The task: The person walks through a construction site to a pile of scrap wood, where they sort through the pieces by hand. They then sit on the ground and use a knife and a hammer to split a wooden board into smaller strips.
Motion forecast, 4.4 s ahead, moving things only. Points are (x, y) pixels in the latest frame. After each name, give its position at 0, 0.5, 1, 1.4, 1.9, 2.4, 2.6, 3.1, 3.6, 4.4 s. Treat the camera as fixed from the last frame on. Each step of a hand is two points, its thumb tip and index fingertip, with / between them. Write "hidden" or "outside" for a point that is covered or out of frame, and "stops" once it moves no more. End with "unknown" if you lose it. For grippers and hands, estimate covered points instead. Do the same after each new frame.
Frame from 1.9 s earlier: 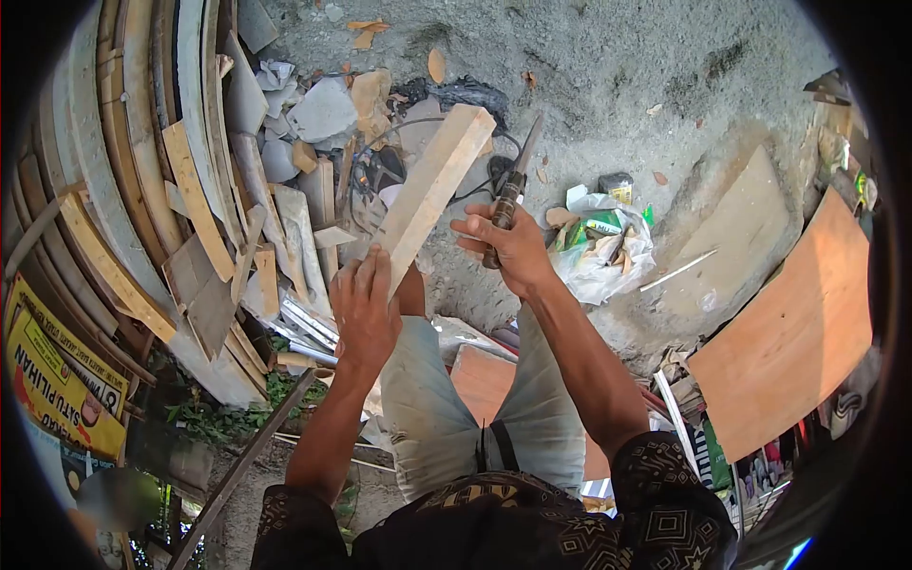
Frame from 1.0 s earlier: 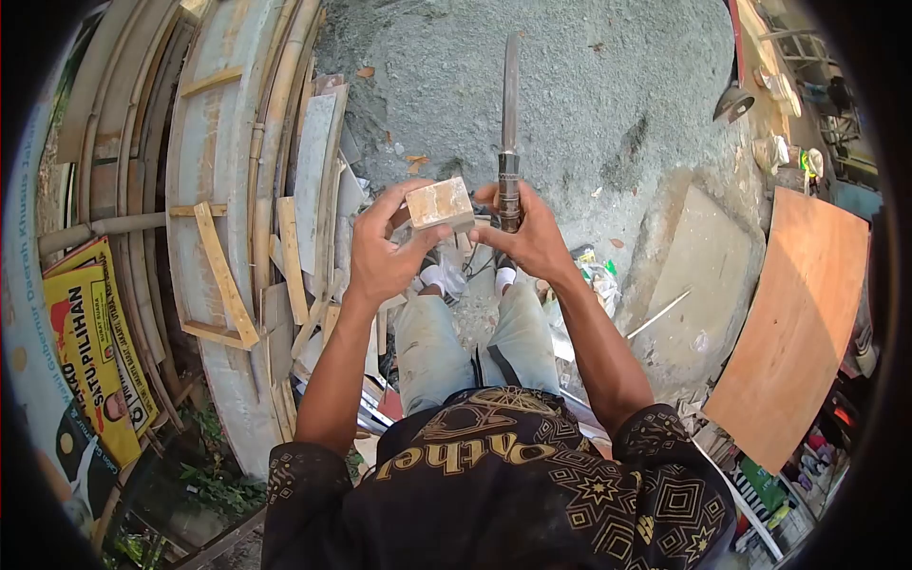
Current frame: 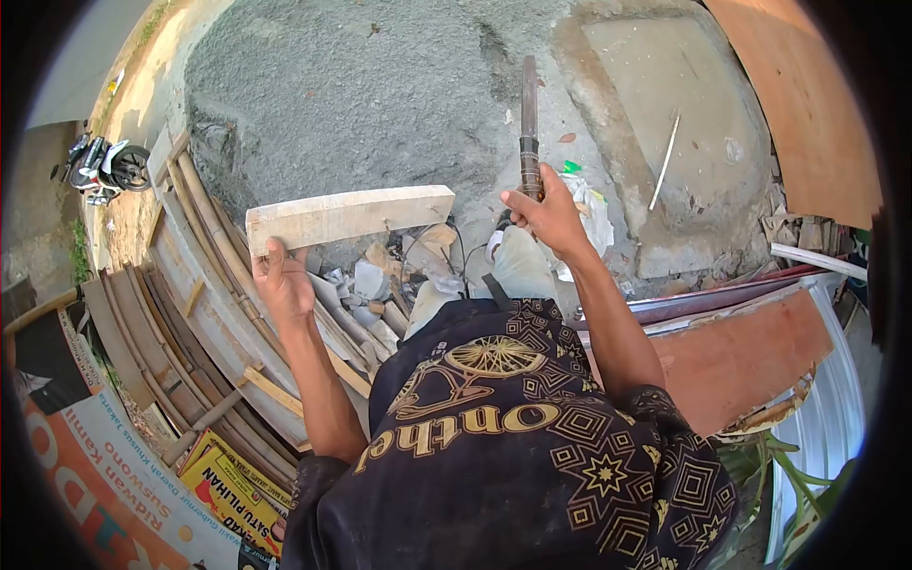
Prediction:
pale wooden board: (351, 215) (551, 67) outside outside outside hidden hidden hidden hidden hidden
long knife with dark handle: (529, 140) (651, 102) (688, 36) (695, 2) outside outside outside hidden hidden hidden
left hand: (273, 235)/(265, 214) (469, 27)/(450, 25) outside outside outside unknown
right hand: (504, 192)/(520, 182) (642, 95)/(629, 101) (682, 31)/(671, 35) outside outside outside outside unknown

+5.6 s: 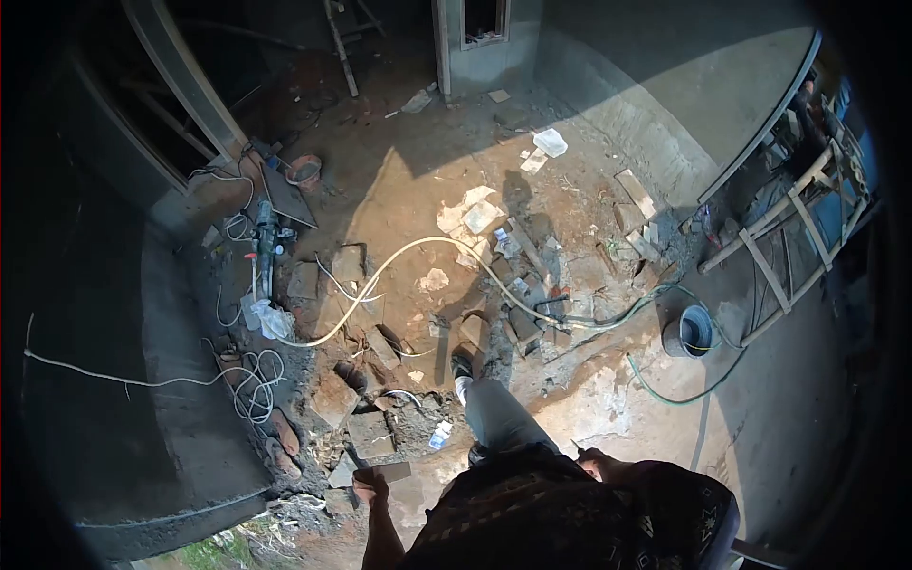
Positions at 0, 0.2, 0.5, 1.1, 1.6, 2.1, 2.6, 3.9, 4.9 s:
pale wooden board: (385, 473) (348, 394) (330, 305) (321, 107) (353, 18) outside outside outside outside
long knife with dark handle: (580, 450) (539, 345) (453, 166) (442, 119) (420, 57) (392, 11) (390, 3) outside outside
left hand: (380, 470)/(369, 468) (345, 404)/(334, 404) (318, 308)/(310, 308) (316, 110)/(313, 104) (348, 18)/(342, 16) outside outside outside outside
right hand: (567, 455)/(569, 453) (537, 396)/(540, 393) (454, 176)/(457, 181) (439, 124)/(441, 123) (417, 59)/(418, 62) (388, 13)/(389, 15) (388, 4)/(391, 5) outside outside

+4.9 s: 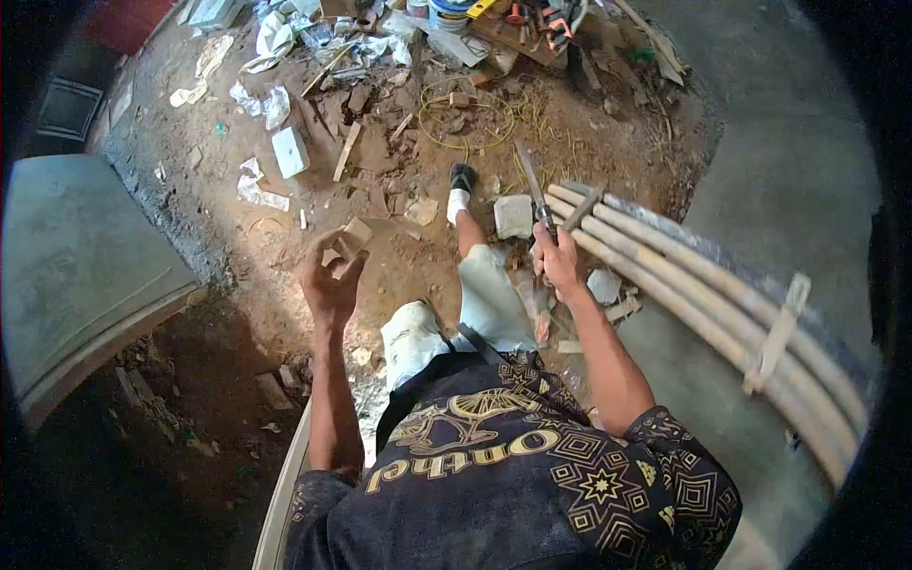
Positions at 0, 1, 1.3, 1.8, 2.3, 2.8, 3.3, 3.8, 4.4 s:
pale wooden board: (349, 241) (459, 83) (460, 89) (461, 87) (464, 87) (464, 88) (466, 88) (460, 80) (449, 86)
long knife with dark handle: (537, 199) (507, 83) (502, 90) (467, 85) (469, 84) (471, 84) (478, 82) (457, 88) (426, 78)
left hand: (364, 249)/(343, 227) (459, 81)/(460, 68) (459, 89)/(458, 76) (458, 92)/(454, 79) (460, 93)/(457, 80) (458, 95)/(454, 84) (454, 97)/(454, 84) (453, 96)/(454, 96) (436, 100)/(432, 101)
right hand: (537, 220)/(541, 237) (503, 100)/(504, 102) (496, 109)/(497, 110) (465, 104)/(472, 104) (468, 106)/(475, 106) (466, 106)/(478, 104) (473, 101)/(479, 102) (460, 101)/(463, 103) (505, 77)/(514, 72)

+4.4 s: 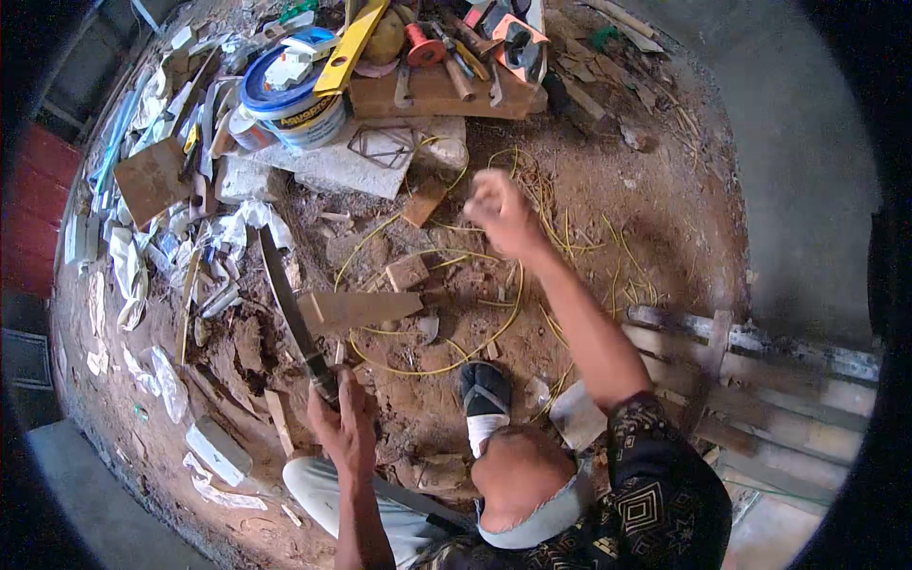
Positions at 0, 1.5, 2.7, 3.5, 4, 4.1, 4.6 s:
pale wooden board: (356, 309) (357, 299) (352, 323) (356, 324) (354, 326) (357, 325) (354, 334)
long knife with dark handle: (296, 325) (326, 306) (356, 333) (358, 329) (356, 332) (358, 328) (356, 339)
wooden-handled hammer: (455, 71) outside (376, 317) (351, 316) (382, 293) (426, 244) (307, 404)
left hand: (347, 372)/(340, 371) (369, 369)/(363, 359) (377, 369)/(367, 363) (385, 376)/(373, 374) (379, 377)/(369, 375) (381, 375)/(372, 373) (382, 387)/(370, 383)
right hand: (468, 200)/(480, 173) (492, 7)/(492, 23) (437, 343)/(442, 296) (415, 382)/(434, 334) (431, 360)/(448, 320) (430, 361)/(448, 326) (398, 421)/(412, 376)

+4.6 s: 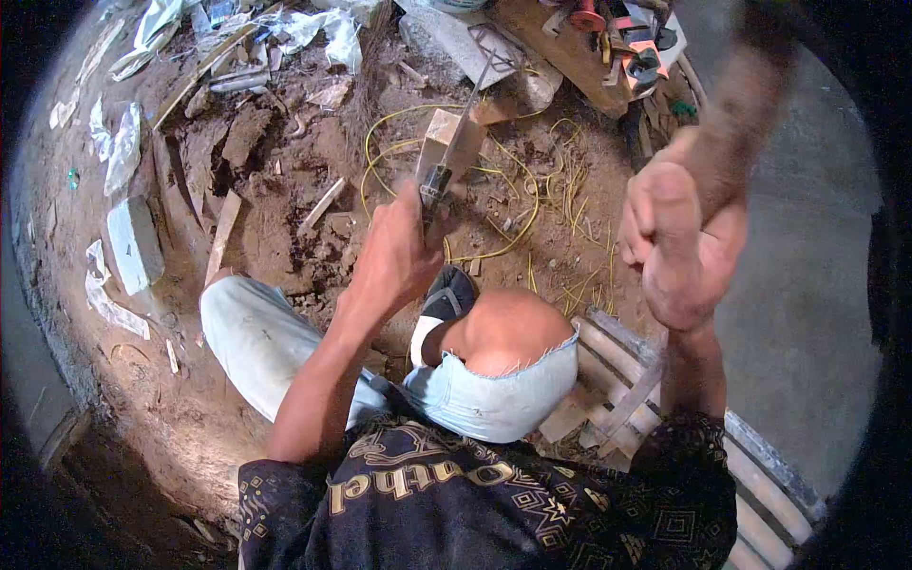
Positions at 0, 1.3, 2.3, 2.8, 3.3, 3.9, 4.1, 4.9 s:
pale wooden board: (450, 145) (431, 151) (433, 157) (443, 141) (434, 154) (412, 152) (424, 143) (459, 116)
long knife with dark handle: (449, 151) (424, 171) (434, 172) (441, 160) (429, 182) (415, 165) (427, 155) (463, 159)
wooden-handled hammer: (741, 100) (510, 161) (490, 139) (511, 134) (495, 141) (614, 63) (628, 44) (628, 61)
left hand: (437, 214)/(427, 203) (425, 223)/(416, 211) (430, 226)/(424, 182) (430, 211)/(429, 171) (413, 233)/(412, 198) (424, 208)/(410, 205) (435, 194)/(429, 208) (449, 179)/(435, 149)
right hand: (641, 181)/(624, 168) (536, 210)/(555, 191) (537, 197)/(552, 180) (538, 202)/(555, 178) (528, 178)/(541, 156) (593, 89)/(607, 95) (613, 64)/(628, 61) (466, 185)/(449, 202)

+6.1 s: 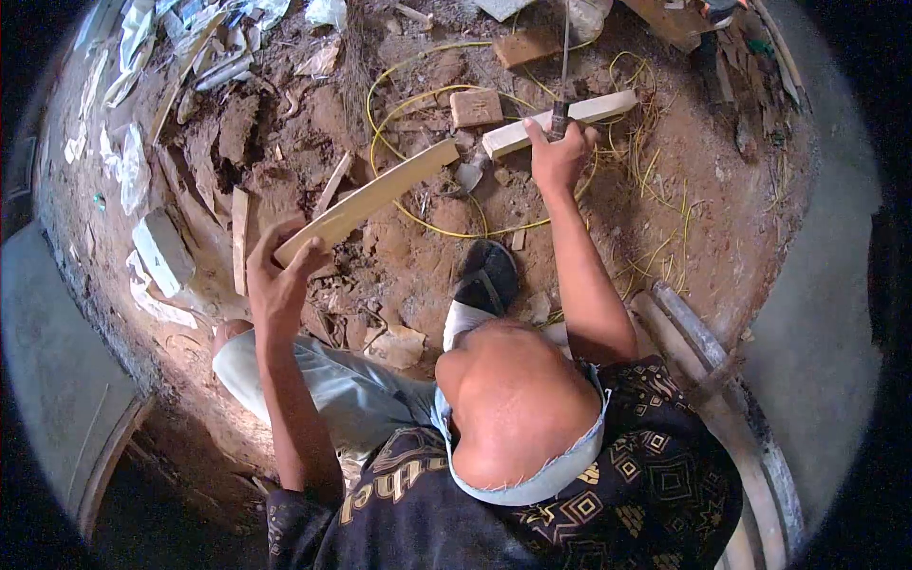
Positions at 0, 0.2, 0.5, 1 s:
pale wooden board: (370, 199) (377, 214) (387, 226) (412, 217)
long knife with dark handle: (563, 88) (574, 116) (585, 124) (658, 167)
pale wooden strip: (559, 123) (558, 124) (558, 122) (620, 144)
left hand: (316, 236)/(298, 212) (335, 265)/(311, 235) (355, 293)/(334, 255) (378, 285)/(370, 276)
right hand: (526, 115)/(553, 125) (533, 114)/(558, 128) (540, 115)/(570, 123) (612, 154)/(642, 163)

